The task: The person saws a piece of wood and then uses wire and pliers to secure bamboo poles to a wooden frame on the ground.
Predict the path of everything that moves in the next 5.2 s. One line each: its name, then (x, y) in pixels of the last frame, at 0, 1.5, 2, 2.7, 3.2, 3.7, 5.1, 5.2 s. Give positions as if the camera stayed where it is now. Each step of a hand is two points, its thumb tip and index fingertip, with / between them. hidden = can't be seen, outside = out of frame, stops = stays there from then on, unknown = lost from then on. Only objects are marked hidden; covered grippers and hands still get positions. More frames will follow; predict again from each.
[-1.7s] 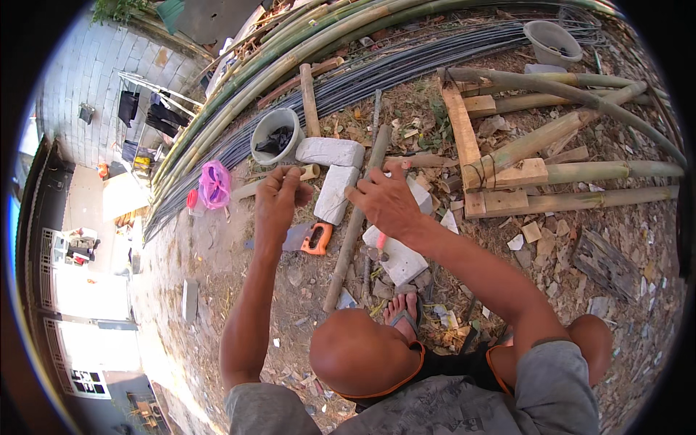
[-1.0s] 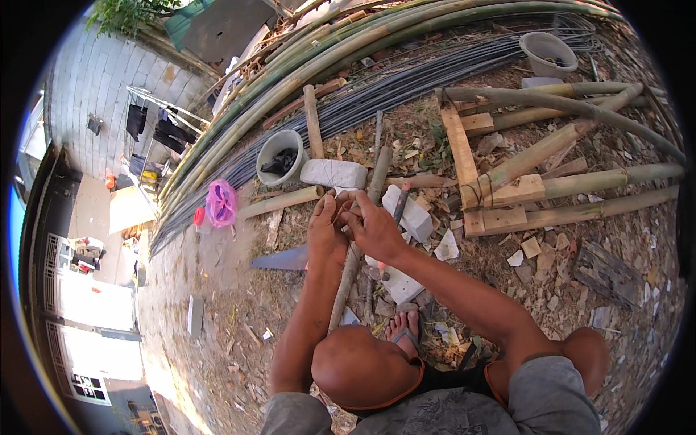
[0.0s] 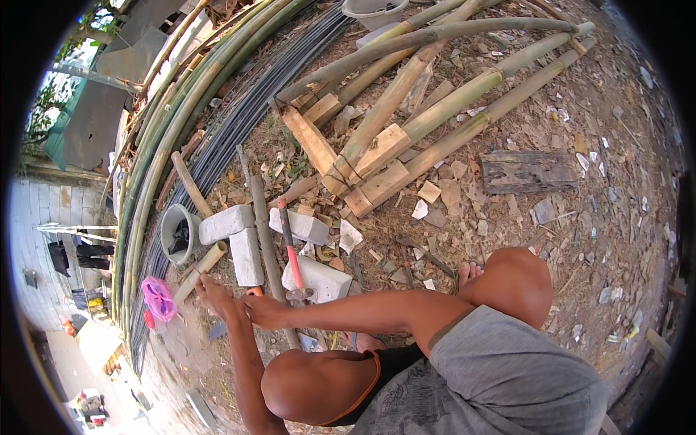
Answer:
bolt cutter with red and black handle: (290, 248) (279, 291) (277, 272) (294, 268) stops
thin piece of tie wire: (226, 296) (289, 299) (273, 176) (370, 220) (385, 226) (383, 221) (399, 153) (396, 153)
left hand: (191, 281)/(197, 283) (297, 298)/(292, 297) (285, 291)/(274, 280) (340, 236)/(343, 217) (339, 215)/(342, 210) (341, 211)/(351, 205) (401, 121)/(390, 132) (400, 119)/(392, 130)
right hand: (235, 314)/(233, 307) (286, 299)/(286, 307) (291, 182)/(304, 188) (414, 234)/(402, 221) (433, 231)/(428, 235) (419, 241)/(408, 235) (404, 164)/(398, 162) (402, 166)/(396, 164)

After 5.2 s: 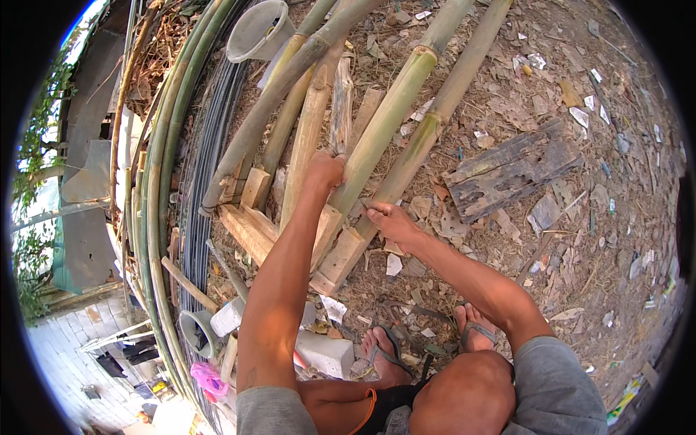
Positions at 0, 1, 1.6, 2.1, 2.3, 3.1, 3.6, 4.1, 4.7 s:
thin piece of tie wire: (359, 198) (344, 230) (335, 238) (343, 242) (334, 249) (336, 238) (334, 249) (326, 226) (325, 228)
left hand: (347, 158)/(344, 174) (303, 229)/(302, 225) (311, 232)/(310, 227) (326, 238)/(323, 235) (334, 236)/(327, 236) (337, 237)/(334, 232) (336, 241)/(335, 232) (337, 231)/(322, 217) (337, 234)/(309, 211)
right hand: (371, 210)/(367, 206) (352, 244)/(348, 237) (357, 257)/(355, 244) (358, 252)/(360, 247) (350, 256)/(358, 258) (353, 231)/(360, 228) (358, 255)/(368, 242) (334, 213)/(341, 205) (341, 228)/(355, 219)

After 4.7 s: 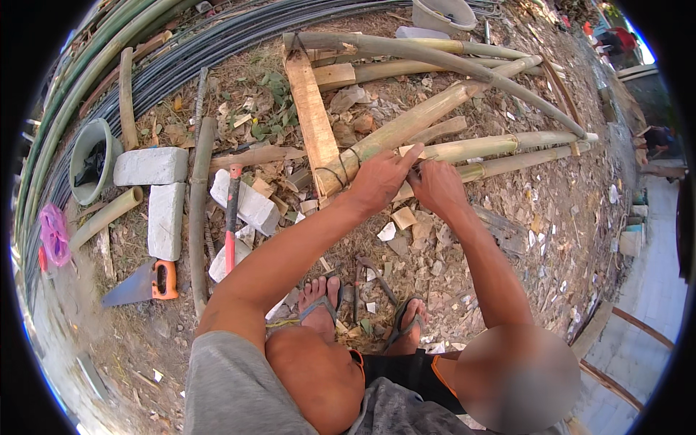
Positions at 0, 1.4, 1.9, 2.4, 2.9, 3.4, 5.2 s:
long steel pincers: (365, 281) (360, 273) (448, 239) (446, 204) (445, 195) (438, 198) (412, 224)
left hand: (403, 176)/(420, 145) (415, 149)/(388, 121) (407, 156)/(388, 130) stops
right hand: (411, 175)/(422, 178) (354, 275)/(365, 270) (434, 259)/(428, 249) (451, 230)/(452, 209) (464, 219)/(460, 190) (450, 222)/(466, 219) (421, 245)/(404, 242)

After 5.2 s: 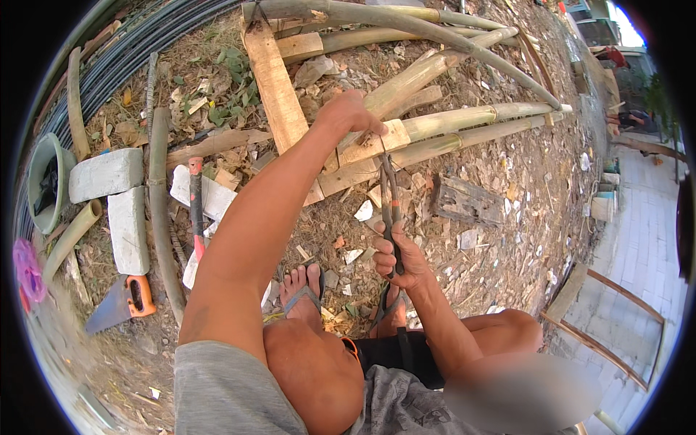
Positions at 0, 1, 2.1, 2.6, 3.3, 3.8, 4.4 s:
right hand: (402, 228)/(382, 226) (399, 221)/(385, 230) (391, 228)/(392, 228) (388, 231)/(387, 240) (398, 228)/(397, 235) (398, 238)/(388, 241) (389, 227)/(370, 237)

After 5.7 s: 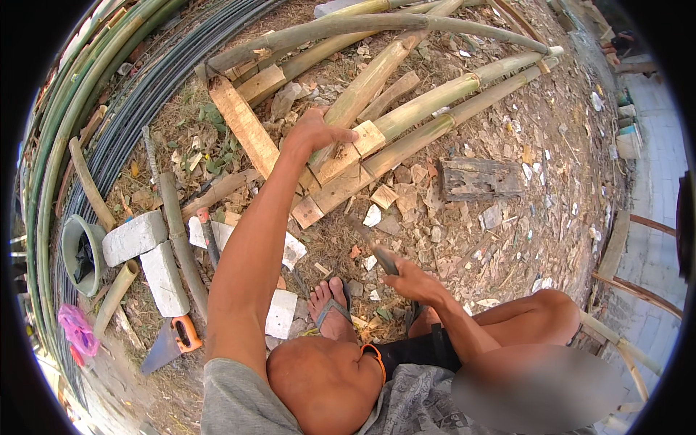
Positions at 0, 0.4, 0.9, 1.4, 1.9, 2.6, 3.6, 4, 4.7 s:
long steel pincers: (376, 250) (406, 192) (401, 191) (383, 208) (348, 257) (394, 173) (373, 139) (372, 127) (386, 153)
left hand: (358, 140)/(335, 116) (357, 142)/(330, 114) (358, 142)/(328, 111) (357, 142)/(326, 113) (348, 131)/(314, 103) (323, 180)/(296, 150) stops
right hand: (385, 274)/(377, 243) (426, 221)/(415, 187) (418, 219)/(416, 194) (377, 230)/(388, 240) (358, 276)/(365, 280) (435, 207)/(400, 171) (397, 125)/(387, 114) (393, 103)/(381, 100) (365, 178)/(400, 169)

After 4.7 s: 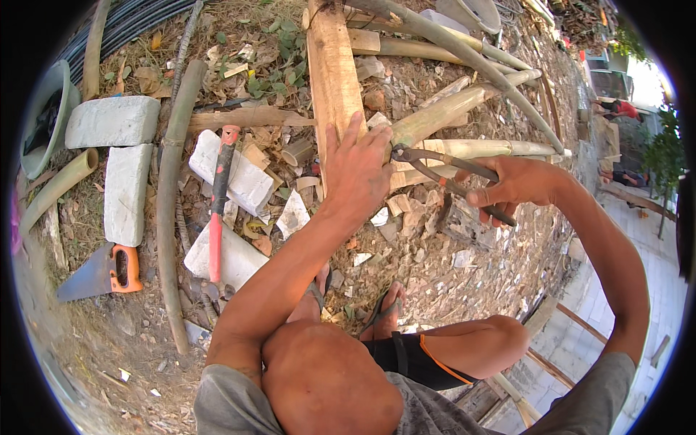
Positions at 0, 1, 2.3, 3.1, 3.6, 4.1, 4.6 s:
long steel pincers: (451, 176) (452, 174) (388, 227) stops
bolt cutter with red and black handle: (219, 204) (219, 204) (230, 263) (143, 259) (210, 268) stops
thin piece of tie wire: hidden hidden (258, 200) (289, 205) (393, 229) (472, 247) (497, 240)
left hand: (389, 165)/(388, 130) (396, 160)/(397, 130) (237, 271)/(229, 263) (187, 246)/(171, 217) (97, 204)/(108, 194) (147, 181)/(158, 170) (172, 78)/(188, 73)
right hand: (467, 198)/(472, 200) (484, 214)/(490, 182) (287, 182)/(252, 193) (421, 215)/(400, 198) (413, 275)/(419, 275) (484, 251)/(481, 244) (502, 247)/(497, 239)

